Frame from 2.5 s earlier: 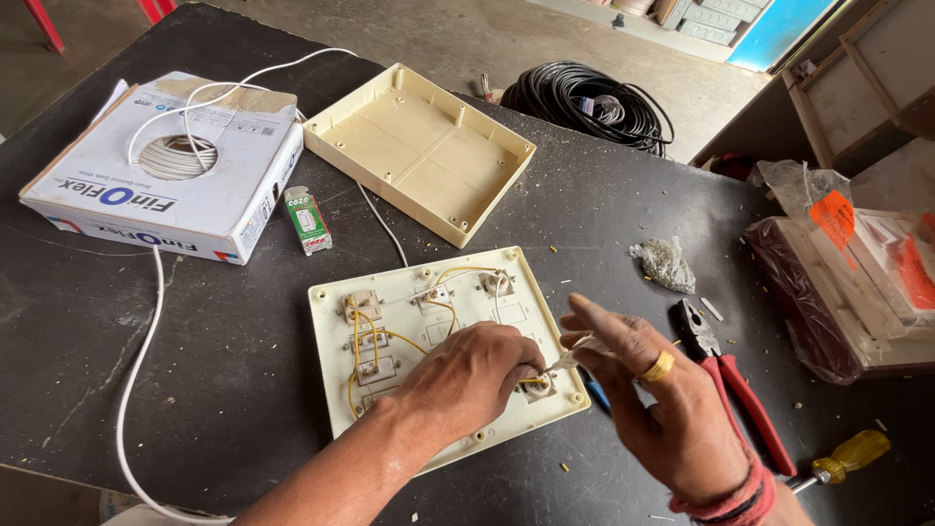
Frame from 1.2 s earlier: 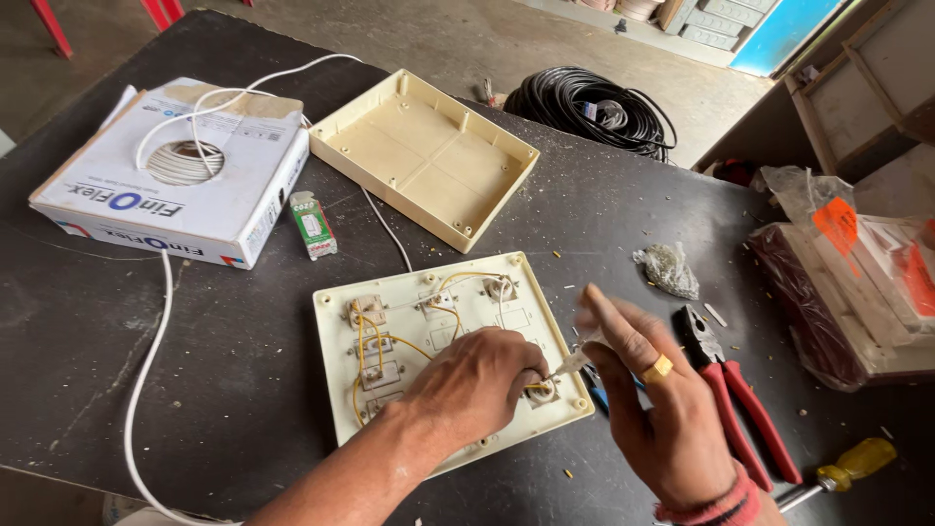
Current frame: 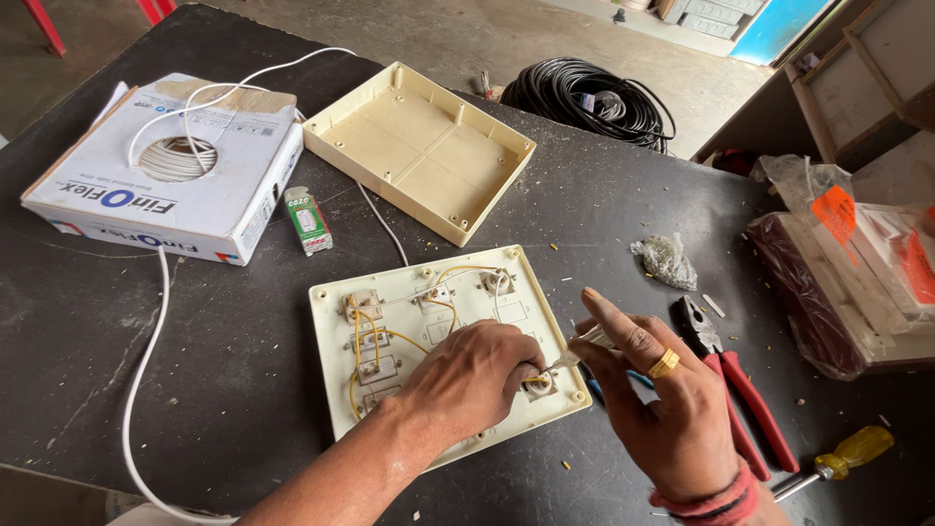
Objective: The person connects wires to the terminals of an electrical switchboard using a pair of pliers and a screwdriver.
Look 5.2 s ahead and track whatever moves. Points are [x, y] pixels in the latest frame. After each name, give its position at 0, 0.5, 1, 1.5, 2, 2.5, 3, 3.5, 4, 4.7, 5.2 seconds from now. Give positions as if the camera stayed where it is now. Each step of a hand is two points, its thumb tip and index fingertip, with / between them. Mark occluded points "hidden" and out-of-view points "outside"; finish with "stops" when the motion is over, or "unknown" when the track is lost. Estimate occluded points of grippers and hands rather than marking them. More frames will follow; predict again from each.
cream switchboard panel with wiring: [443, 348] [443, 348] [443, 348] [458, 356] [500, 363] [500, 363] [541, 348] [550, 350] stops
clear tester screwdriver: [576, 351] [571, 353] [594, 339] [607, 331] [623, 348] [640, 365] [657, 383] [729, 391] stops
white electrical wire: [133, 392] [133, 392] [133, 392] [133, 392] [133, 392] [129, 407] [381, 328] [504, 249] [339, 348] [198, 328] [200, 333]
left hand: [522, 369]/[525, 372] [513, 362]/[507, 387] [525, 347]/[531, 321] [369, 288]/[363, 286] [404, 380]/[370, 359] [343, 509]/[319, 474] [309, 387]/[306, 383] [450, 289]/[491, 294] [268, 208]/[296, 206] [533, 397]/[532, 387] [535, 403]/[521, 403]
right hand: [584, 360]/[588, 292] [558, 364]/[571, 304] [667, 317]/[662, 285] [588, 355]/[586, 369] [609, 360]/[621, 336] [596, 408]/[628, 388] [621, 373]/[625, 339] [467, 457]/[477, 403] [499, 452]/[516, 435] [571, 405]/[553, 399] [566, 404]/[562, 387]

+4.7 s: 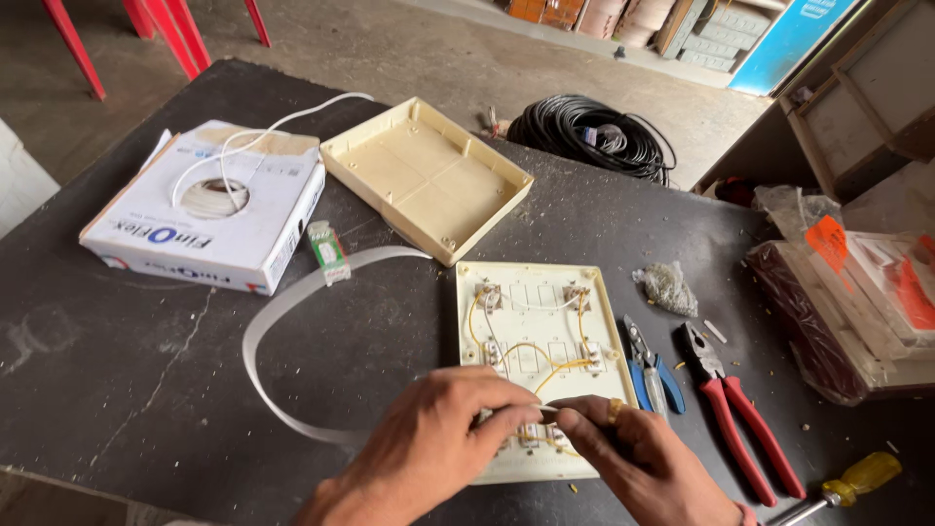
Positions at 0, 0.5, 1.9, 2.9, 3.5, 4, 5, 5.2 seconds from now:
white electrical wire: [251, 343] [253, 348] [191, 318] [222, 322] [251, 320] [250, 316] [236, 281] [225, 274]
left hand: [532, 414]/[531, 406] [534, 420]/[522, 421] [459, 340]/[449, 342] [483, 393]/[475, 376] [505, 416]/[493, 394] [504, 416]/[492, 394] [487, 353]/[473, 358] [485, 352]/[464, 358]
right hand: [570, 425]/[554, 419] [566, 423]/[562, 408] [620, 428]/[630, 410] [571, 434]/[542, 400] [565, 428]/[528, 387] [579, 416]/[575, 382] [612, 406]/[629, 390] [634, 396]/[649, 381]

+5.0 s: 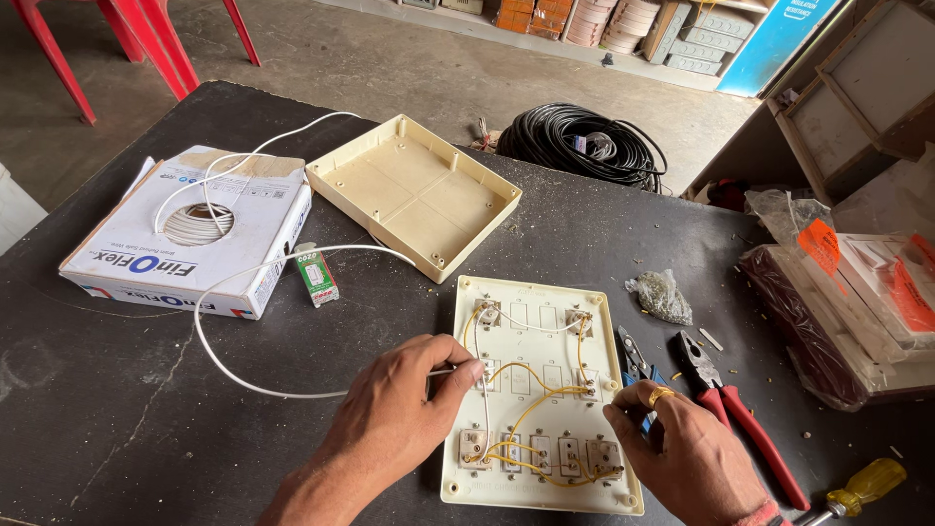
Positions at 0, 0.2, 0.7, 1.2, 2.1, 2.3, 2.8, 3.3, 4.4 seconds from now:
white electrical wire: [197, 314] [186, 308] [200, 324] [202, 329] [196, 327] [190, 329] [182, 333] [190, 337] [178, 319]
left hand: [474, 371]/[461, 375] [473, 369]/[452, 376] [491, 421]/[465, 423] [480, 419]/[467, 416] [468, 373]/[461, 379] [465, 365]/[461, 357] [463, 372]/[460, 360] [459, 355]/[456, 351] [458, 355]/[452, 349]
right hand: [606, 419]/[623, 402] [628, 408]/[643, 392] [604, 428]/[627, 418] [596, 424]/[613, 406] [694, 417]/[726, 399] [693, 451]/[737, 407] [707, 446]/[741, 408] [708, 412]/[723, 404] [722, 410]/[737, 404]

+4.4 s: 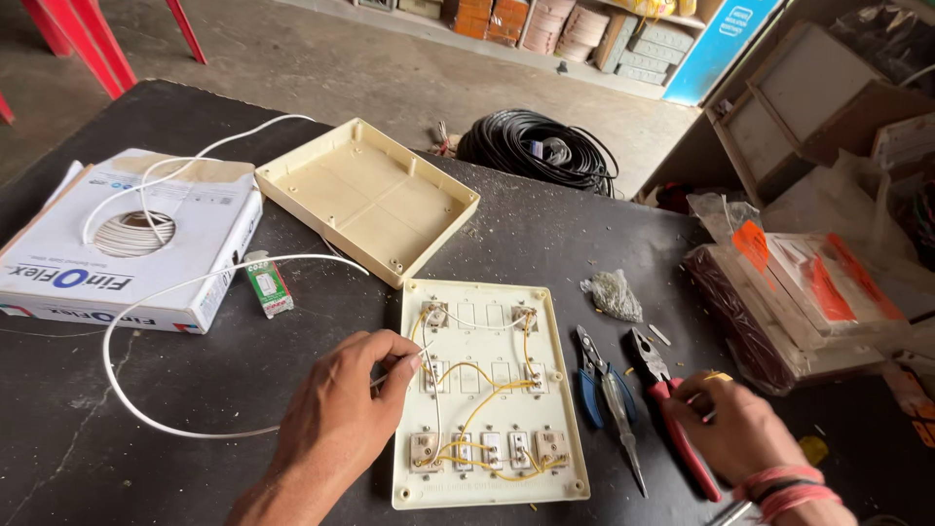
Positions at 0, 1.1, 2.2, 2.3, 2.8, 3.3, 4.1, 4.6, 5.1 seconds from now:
white electrical wire: [107, 343] [144, 386] [152, 389] [154, 396] [210, 405] [215, 405] [229, 410] [232, 409] [220, 419]
blue-handled wire stripper: [599, 374] [599, 374] [614, 358] [635, 339] [521, 404] [513, 409] [522, 402] [620, 351] [508, 413]
left hand: [415, 364]/[408, 359] [426, 374]/[415, 369] [431, 374]/[428, 367] [431, 365]/[427, 359] [473, 388]/[478, 389] [483, 400]/[485, 396] [490, 394]/[489, 387] [490, 392]/[493, 398] [486, 402]/[489, 402]
right hand: [668, 401]/[681, 395] [738, 434]/[750, 433] [593, 371]/[624, 344] [641, 336]/[647, 330] [517, 431]/[521, 386] [512, 439]/[519, 382] [519, 411]/[527, 400] [647, 364]/[621, 385] [514, 419]/[518, 398]

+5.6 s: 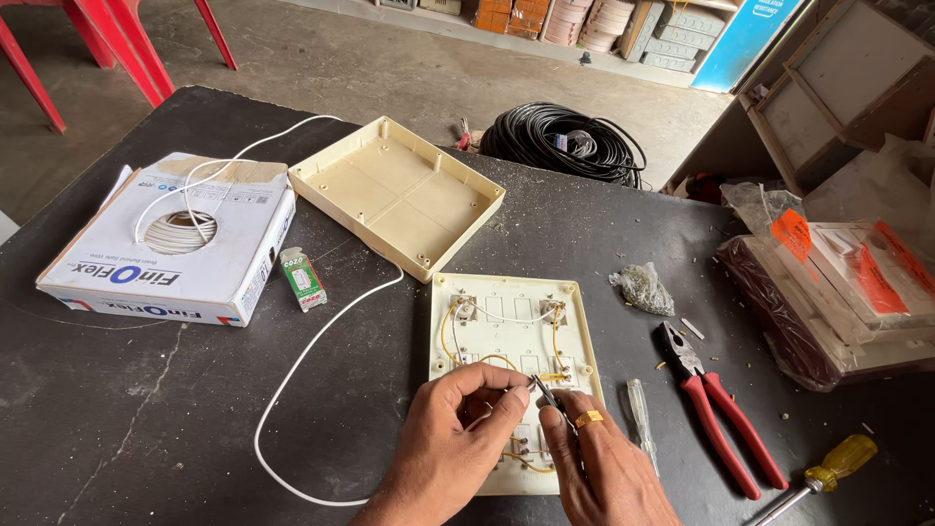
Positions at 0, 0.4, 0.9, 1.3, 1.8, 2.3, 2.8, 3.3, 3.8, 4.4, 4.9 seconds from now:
cream switchboard panel with wiring: [516, 380] [516, 380] [516, 380] [516, 380] [516, 380] [516, 380] [513, 379] [514, 401] [530, 454] [538, 447] [535, 447]
clear tester screwdriver: [643, 425] [643, 425] [643, 425] [643, 425] [643, 425] [637, 429] [614, 399] [512, 416] hidden [685, 361] [678, 416]
white electrical wire: [272, 402] [304, 409] [296, 408] [257, 400] [146, 401] [153, 378] [153, 361] [153, 347] [163, 348] [163, 355] [174, 351]
blue-handled wire stripper: [555, 406] [558, 395] [636, 346] [654, 372] [646, 402] [656, 385] stops
left hand: [525, 396]/[527, 401] [534, 386]/[534, 381] [547, 441]/[543, 426] [496, 386]/[493, 381] [440, 407]/[416, 394] [443, 450]/[416, 434] [429, 430]/[423, 399] [423, 399]/[429, 368] [434, 373]/[435, 344] [464, 405]/[437, 390] [457, 434]/[439, 423]
right hand: [552, 424]/[560, 398] [552, 394]/[565, 378] [674, 311]/[648, 341] [654, 377]/[659, 394] [632, 405]/[664, 379] [622, 422]/[627, 372] [650, 383]/[666, 314] [598, 382]/[626, 329] [622, 386]/[651, 327] [668, 362]/[699, 310] [641, 438]/[627, 403]

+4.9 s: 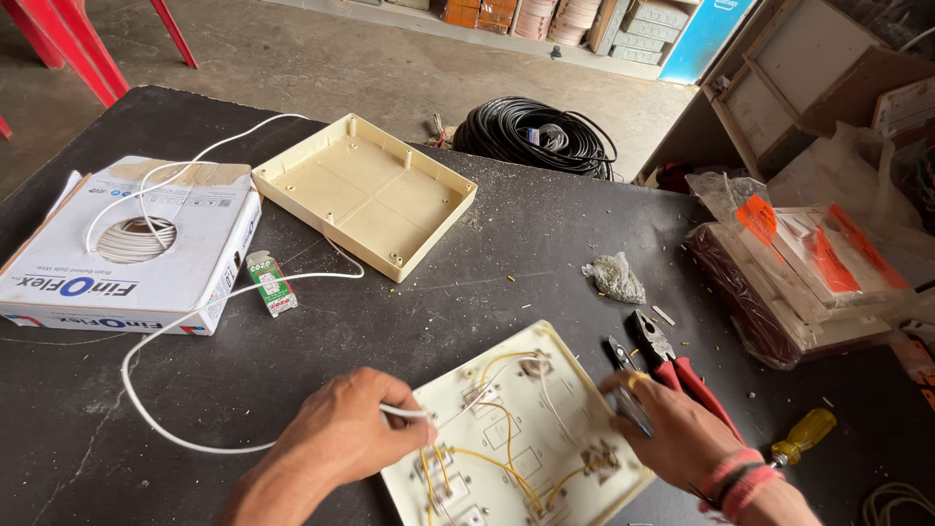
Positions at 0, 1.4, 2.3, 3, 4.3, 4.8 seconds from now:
clear tester screwdriver: [631, 409] [632, 395] [613, 388] [592, 405] [624, 377] [637, 398]
white electrical wire: [126, 365] [154, 390] [147, 389] [146, 392] [143, 370] [148, 375]
left hand: [431, 434]/[413, 424] [441, 427]/[433, 396] [449, 430]/[422, 397] [449, 415]/[425, 388] [424, 405]/[415, 415] [430, 407]/[422, 417]
right hand: [615, 427]/[601, 393] [600, 405]/[610, 364] [581, 381]/[594, 353] [565, 396]/[572, 361] [627, 357]/[618, 335] [660, 337]/[632, 316]

